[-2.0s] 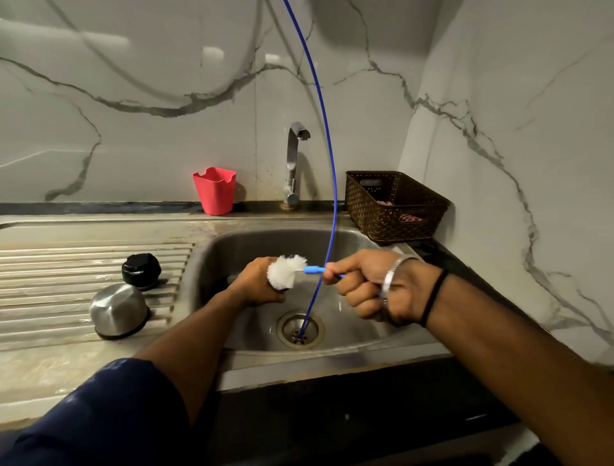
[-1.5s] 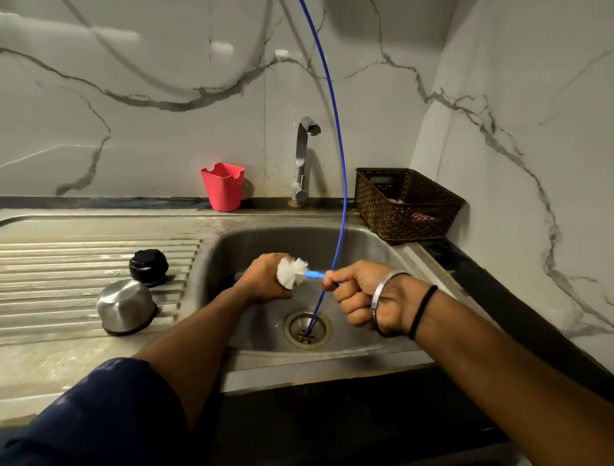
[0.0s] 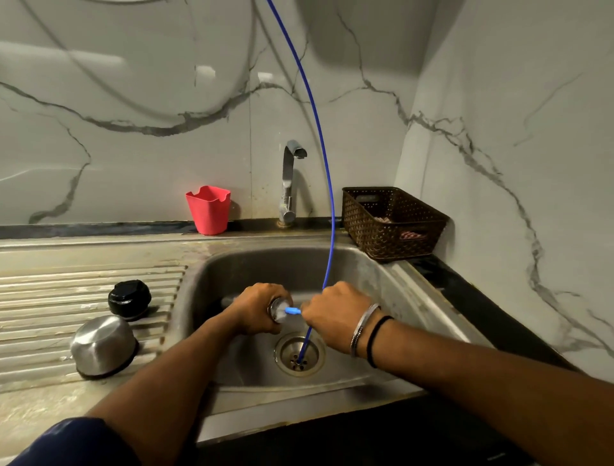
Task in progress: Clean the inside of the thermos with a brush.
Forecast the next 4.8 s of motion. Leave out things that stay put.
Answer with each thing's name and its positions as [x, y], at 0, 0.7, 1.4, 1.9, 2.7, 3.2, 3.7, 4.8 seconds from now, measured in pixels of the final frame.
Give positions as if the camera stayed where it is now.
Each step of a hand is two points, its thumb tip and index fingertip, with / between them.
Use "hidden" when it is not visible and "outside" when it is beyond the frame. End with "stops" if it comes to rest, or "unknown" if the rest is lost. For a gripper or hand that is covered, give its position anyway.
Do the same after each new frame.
blue and white bottle brush: [284, 310] [291, 310] [283, 307] [279, 300] [294, 327] [316, 335] [315, 331] [357, 332]
left hand: [277, 327]/[287, 307] [288, 327]/[288, 307] [282, 325]/[285, 305] [279, 320]/[283, 298] [284, 336]/[286, 311] [280, 339]/[284, 315] [276, 337]/[280, 309] [276, 335]/[283, 304]
right hand: [307, 310]/[308, 308] [333, 310]/[341, 317] [303, 301]/[305, 301] [299, 296]/[296, 294] [347, 335]/[345, 357] [386, 327]/[357, 315] [391, 355]/[392, 369] [457, 337]/[457, 364]

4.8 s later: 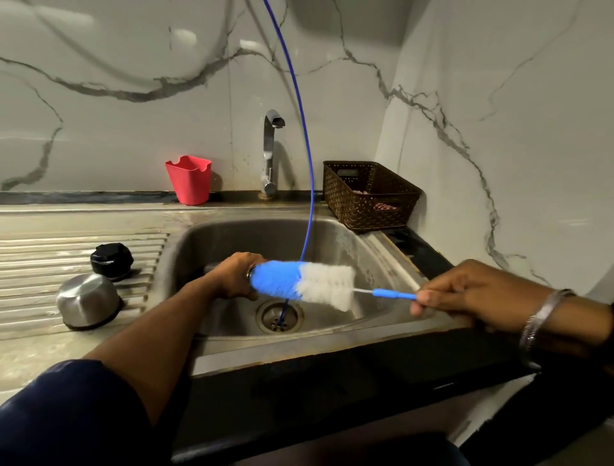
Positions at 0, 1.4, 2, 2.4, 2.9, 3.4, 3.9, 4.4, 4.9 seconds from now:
stainless steel thermos: [211, 272] [232, 263] [235, 271] [240, 263] [247, 264] [247, 271] [256, 272] [251, 256] [247, 265]
blue and white bottle brush: [326, 285] [268, 218] [268, 218] [274, 213] [272, 207] [274, 213] [273, 213] [287, 201] [286, 222]
left hand: [257, 297]/[264, 270] [253, 257]/[235, 216] [258, 261]/[242, 220] [260, 262]/[246, 218] [270, 256]/[250, 213] [267, 271]/[257, 225] [277, 270]/[269, 229] [271, 243]/[248, 213] [271, 262]/[255, 218]
right hand: [412, 288]/[410, 310] [304, 240]/[298, 232] [307, 240]/[301, 231] [309, 238]/[303, 228] [307, 237]/[304, 223] [307, 236]/[303, 227] [312, 243]/[307, 229] [309, 236]/[305, 229] [298, 238]/[297, 233]

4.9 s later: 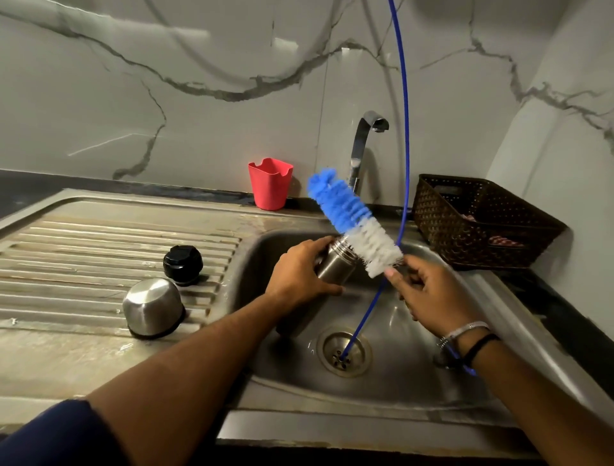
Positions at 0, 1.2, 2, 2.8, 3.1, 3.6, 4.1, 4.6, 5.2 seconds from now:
stainless steel thermos: [317, 288] [320, 292] [327, 274] [329, 306] [318, 304] [321, 299] [318, 315] [318, 290] [302, 243]
blue and white bottle brush: [372, 246] [365, 241] [376, 245] [387, 256] [386, 262] [395, 235] [390, 233] [388, 219] [355, 244]
left hand: [345, 290]/[332, 235] [354, 263]/[320, 232] [349, 263]/[337, 232] [345, 280]/[336, 221] [352, 279]/[335, 232] [350, 272]/[328, 241] [351, 272]/[325, 256] [293, 238]/[288, 265] [256, 235]/[263, 248]
right hand: [385, 269]/[384, 262] [395, 270]/[387, 255] [385, 267]/[376, 274] [404, 280]/[409, 288] [402, 286]/[409, 292] [407, 253]/[424, 286] [406, 241]/[392, 262] [398, 232]/[388, 242] [364, 260]/[366, 229]

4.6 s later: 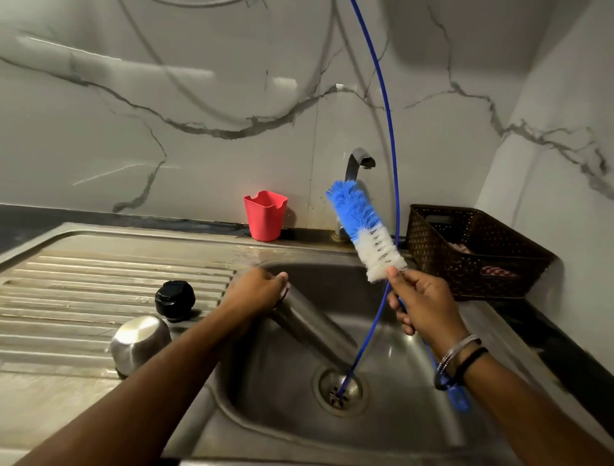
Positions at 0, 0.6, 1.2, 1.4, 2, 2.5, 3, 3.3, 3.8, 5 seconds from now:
stainless steel thermos: [311, 325] [296, 275] [305, 271] [321, 269] [306, 269] [310, 277] [298, 308] [299, 329] [299, 326] [292, 325]
blue and white bottle brush: [378, 253] [347, 276] [355, 267] [307, 289] [362, 267] [353, 281] [353, 325] [327, 317] [328, 316] [312, 310]
left hand: [286, 272]/[281, 300] [249, 268]/[257, 281] [260, 283]/[273, 273] [264, 282]/[273, 277] [257, 283]/[271, 280] [253, 256]/[269, 289] [263, 257]/[264, 284] [280, 267]/[271, 296] [285, 281]/[280, 299] [284, 289]/[266, 303]
right hand: [389, 266]/[380, 275] [357, 293]/[358, 262] [365, 286]/[369, 254] [326, 310]/[324, 272] [370, 288]/[374, 260] [360, 296]/[364, 270] [358, 337]/[355, 315] [339, 329]/[337, 307] [341, 329]/[335, 311] [318, 325]/[318, 299]

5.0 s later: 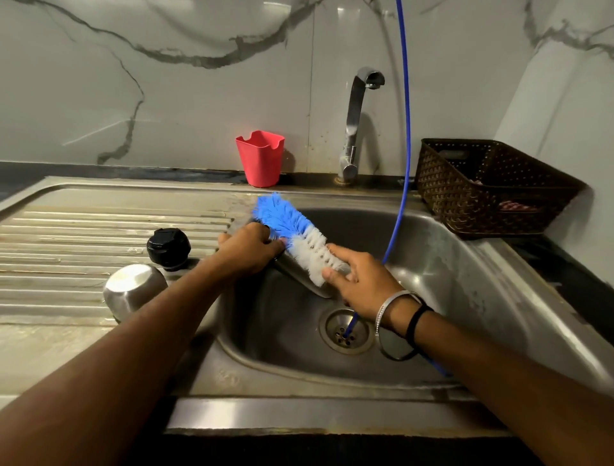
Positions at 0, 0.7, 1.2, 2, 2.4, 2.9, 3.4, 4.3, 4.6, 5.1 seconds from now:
stainless steel thermos: [296, 270] [305, 268] [310, 268] [308, 279] [310, 264] [311, 269] [312, 271] [303, 237] [311, 227] [335, 255]
blue and white bottle brush: [316, 254] [341, 269] [335, 246] [338, 259] [350, 269] [351, 269] [343, 259] [356, 254] [368, 250] [404, 288]
left hand: [285, 234]/[267, 248] [288, 230]/[280, 240] [292, 238]/[287, 237] [297, 242]/[265, 255] [297, 243]/[277, 253] [283, 263]/[285, 249] [294, 239]/[271, 252] [279, 193]/[274, 212] [279, 177]/[267, 199] [284, 214]/[268, 195]
right hand: [323, 268]/[322, 242] [349, 277]/[345, 260] [347, 260]/[345, 238] [351, 270]/[347, 242] [359, 277]/[355, 253] [361, 277]/[355, 250] [353, 271]/[348, 242] [370, 264]/[365, 266] [380, 249]/[375, 260] [370, 242]/[357, 284]

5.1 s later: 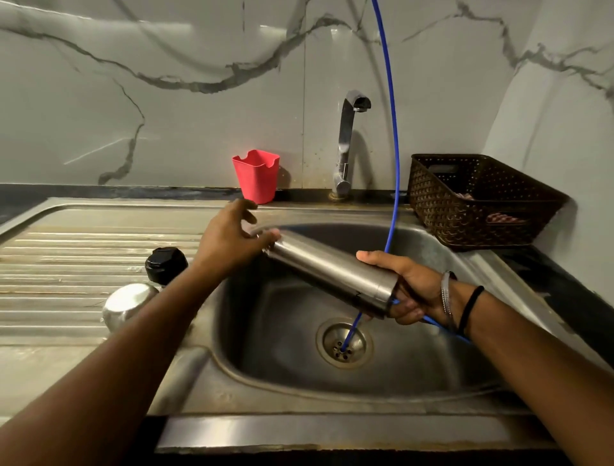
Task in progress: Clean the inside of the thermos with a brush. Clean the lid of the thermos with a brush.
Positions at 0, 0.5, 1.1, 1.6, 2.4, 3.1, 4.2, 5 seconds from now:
stainless steel thermos: [328, 270] [320, 265] [301, 280] [296, 277] [293, 232] [282, 212] [312, 243] [177, 153]
blue and white bottle brush: [395, 302] [372, 232] [353, 234] [349, 236] [340, 252] [362, 235] [359, 224] [336, 268]
left hand: [278, 231]/[263, 212] [333, 291]/[327, 247] [322, 279]/[304, 247] [320, 272]/[295, 239] [309, 220]/[286, 206] [266, 192]/[230, 189] [327, 289]/[310, 242] [210, 187]/[176, 151]
right hand: [360, 258]/[350, 299] [376, 230]/[379, 240] [362, 245]/[360, 220] [358, 248]/[358, 221] [344, 258]/[342, 249] [367, 234]/[361, 245] [340, 246]/[335, 237] [346, 273]/[347, 268]

